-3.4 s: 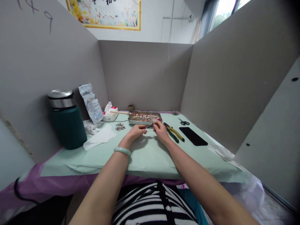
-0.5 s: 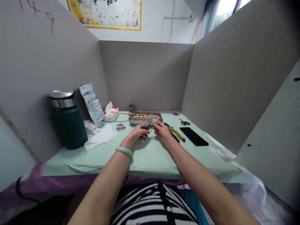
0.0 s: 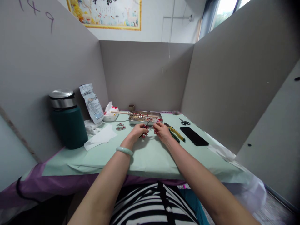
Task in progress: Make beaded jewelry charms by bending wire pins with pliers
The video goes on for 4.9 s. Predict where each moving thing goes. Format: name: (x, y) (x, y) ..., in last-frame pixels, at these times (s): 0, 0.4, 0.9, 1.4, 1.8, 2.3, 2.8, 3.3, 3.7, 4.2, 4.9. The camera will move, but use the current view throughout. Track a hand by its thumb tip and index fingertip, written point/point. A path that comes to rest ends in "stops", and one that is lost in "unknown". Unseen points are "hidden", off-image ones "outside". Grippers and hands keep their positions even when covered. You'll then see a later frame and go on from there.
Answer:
beaded wire pin charm: (154, 124) (153, 125) (153, 126) (153, 125) (152, 125) (150, 127) (148, 128) (148, 127) (150, 127) (147, 130) (147, 128)
left hand: (148, 132)/(149, 129) (148, 132)/(150, 129) (147, 131)/(148, 127) (148, 130)/(148, 127) (147, 130)/(147, 127) (148, 131)/(148, 128) (148, 131)/(148, 128) (148, 131)/(148, 129) (148, 133)/(149, 130) (148, 126)/(146, 124) (148, 127)/(146, 123)
right hand: (153, 124)/(155, 125) (152, 124)/(154, 125) (153, 124)/(154, 125) (153, 125)/(154, 124) (152, 125)/(152, 124) (150, 126)/(151, 127) (148, 129)/(148, 129) (148, 128)/(148, 130) (151, 124)/(148, 128) (149, 129)/(147, 133) (149, 129)/(146, 130)

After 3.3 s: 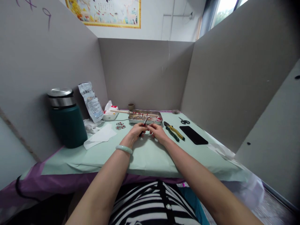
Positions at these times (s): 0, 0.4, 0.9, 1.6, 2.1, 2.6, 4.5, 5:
right hand: (148, 127)/(147, 129) (151, 123)/(148, 127) (149, 128)/(147, 132) (148, 128)/(146, 129) (148, 128)/(145, 130) (148, 128)/(146, 132) (153, 123)/(150, 126) (153, 125)/(150, 128)

